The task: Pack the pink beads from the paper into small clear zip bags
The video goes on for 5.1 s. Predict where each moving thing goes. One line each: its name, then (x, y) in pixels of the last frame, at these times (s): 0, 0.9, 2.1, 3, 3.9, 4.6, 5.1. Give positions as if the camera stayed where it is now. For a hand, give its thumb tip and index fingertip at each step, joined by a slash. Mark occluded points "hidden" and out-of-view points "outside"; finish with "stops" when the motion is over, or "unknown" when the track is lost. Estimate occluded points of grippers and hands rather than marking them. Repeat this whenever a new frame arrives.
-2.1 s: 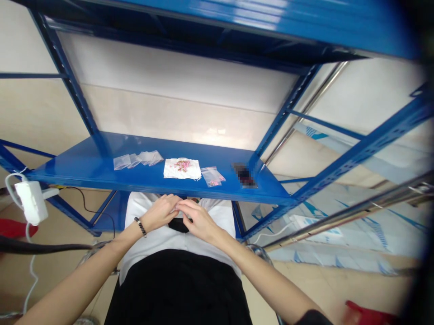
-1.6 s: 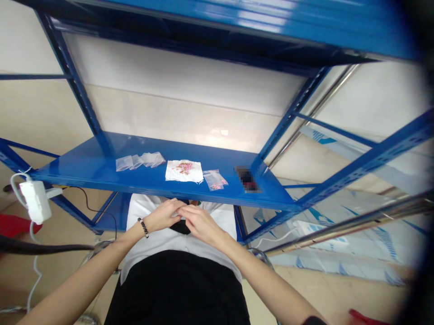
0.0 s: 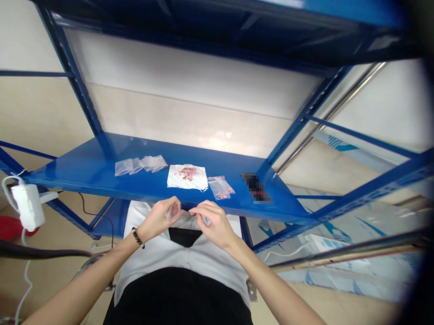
small clear zip bag: (178, 213) (173, 212) (169, 216) (172, 215) (168, 212) (172, 223) (170, 220)
left hand: (181, 212)/(179, 213) (188, 214)/(182, 214) (181, 210)/(177, 210) (183, 205)/(182, 207) (180, 203)/(179, 205) (184, 214)/(181, 214) (182, 211)/(180, 210)
right hand: (198, 215)/(188, 213) (199, 171)/(197, 173) (192, 174)/(190, 175) (192, 170)/(190, 174) (193, 171)/(191, 172) (193, 178)/(190, 180) (190, 177)/(190, 179)

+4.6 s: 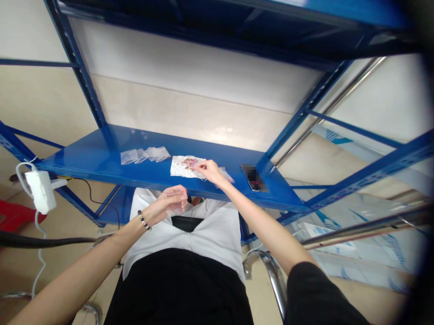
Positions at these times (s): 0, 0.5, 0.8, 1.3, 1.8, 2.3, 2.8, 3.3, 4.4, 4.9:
small clear zip bag: (178, 203) (176, 201) (176, 203) (172, 203) (166, 192) (172, 193) (175, 196) (176, 202) stops
left hand: (189, 196)/(185, 197) (187, 193)/(185, 193) (189, 199)/(187, 198) (183, 192)/(181, 194) (174, 182)/(173, 184) (179, 184)/(178, 185) (185, 191)/(183, 193) (185, 198)/(183, 199) (186, 195)/(184, 196) (190, 203)/(188, 201)
right hand: (196, 167)/(193, 169) (193, 167)/(193, 169) (187, 167)/(187, 168) (186, 170)/(183, 172) (192, 170)/(191, 172) (193, 167)/(194, 169) (175, 178)/(176, 181) (173, 183)/(171, 187) (191, 169)/(191, 170) (183, 175)/(183, 175)

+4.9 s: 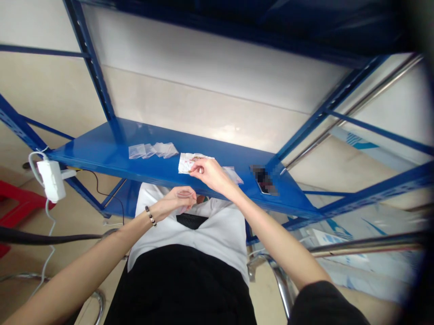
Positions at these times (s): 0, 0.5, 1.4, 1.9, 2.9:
small clear zip bag: (184, 202) (186, 201) (196, 218) (198, 225) (198, 217)
left hand: (199, 203)/(197, 201) (197, 198)/(196, 194) (200, 202)/(199, 209) (205, 209)/(202, 220) (204, 209)/(195, 217)
right hand: (192, 174)/(192, 174) (190, 187)/(188, 186) (207, 210)/(205, 197) (205, 214)/(209, 217) (204, 210)/(204, 215)

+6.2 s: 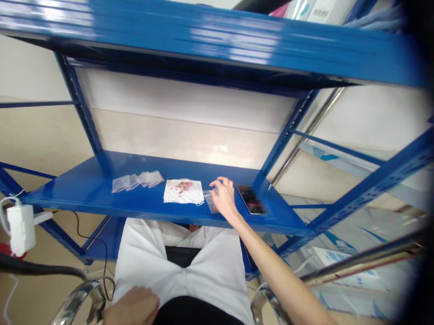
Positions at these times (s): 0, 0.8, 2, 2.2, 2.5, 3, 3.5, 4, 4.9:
small clear zip bag: (145, 177) (144, 163) (179, 228) (176, 242) hidden hidden hidden hidden hidden
left hand: (154, 307)/(153, 316) (169, 234)/(166, 242) (179, 228)/(184, 222) (177, 242)/(184, 231) (177, 242)/(182, 238) (173, 248)/(177, 245) (176, 259)/(180, 258) (184, 264)/(190, 258) (179, 246)/(181, 245)
right hand: (216, 191)/(211, 186) (150, 163)/(150, 166) (192, 230)/(180, 225) (187, 245)/(173, 240) (182, 250)/(170, 248) (178, 261)/(171, 260) (174, 274)/(170, 269) (173, 275)/(170, 268) (178, 261)/(172, 259)

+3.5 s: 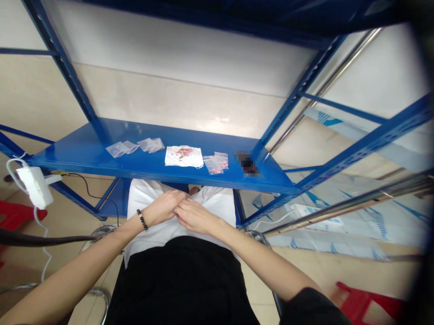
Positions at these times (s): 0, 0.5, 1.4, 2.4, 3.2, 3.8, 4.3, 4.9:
small clear zip bag: hidden hidden hidden (171, 191) (178, 194) (178, 199) (180, 201) (176, 194)
left hand: (180, 208)/(183, 207) (187, 212)/(191, 208) (182, 199)/(183, 198) (183, 182)/(180, 187) (190, 196)/(187, 198) (190, 196)/(187, 199) (192, 196)/(190, 196) (187, 192)/(184, 189)
right hand: (178, 218)/(175, 215) (178, 219)/(175, 215) (182, 208)/(177, 207) (181, 157)/(180, 161) (183, 181)/(183, 185) (182, 185)/(183, 192) (191, 161)/(189, 163) (187, 153)/(187, 155)

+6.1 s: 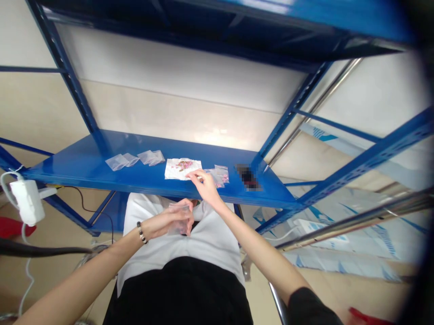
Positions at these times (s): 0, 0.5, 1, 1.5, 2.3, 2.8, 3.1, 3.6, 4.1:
small clear zip bag: (178, 219) (178, 218) (178, 210) (179, 217) (176, 209) (168, 196) (170, 199) (175, 213) (176, 205)
left hand: (193, 213)/(193, 210) (192, 206)/(194, 216) (194, 207)/(191, 211) (196, 218)/(194, 223) (186, 199)/(187, 200) (178, 187)/(179, 189) (180, 191)/(181, 192) (191, 215)/(191, 207) (189, 202)/(186, 200)
right hand: (190, 174)/(186, 176) (189, 163)/(189, 165) (187, 173)/(187, 174) (184, 207)/(183, 209) (198, 181)/(194, 183) (194, 161)/(191, 162) (194, 162)/(192, 162) (180, 202)/(180, 205) (191, 164)/(188, 165)

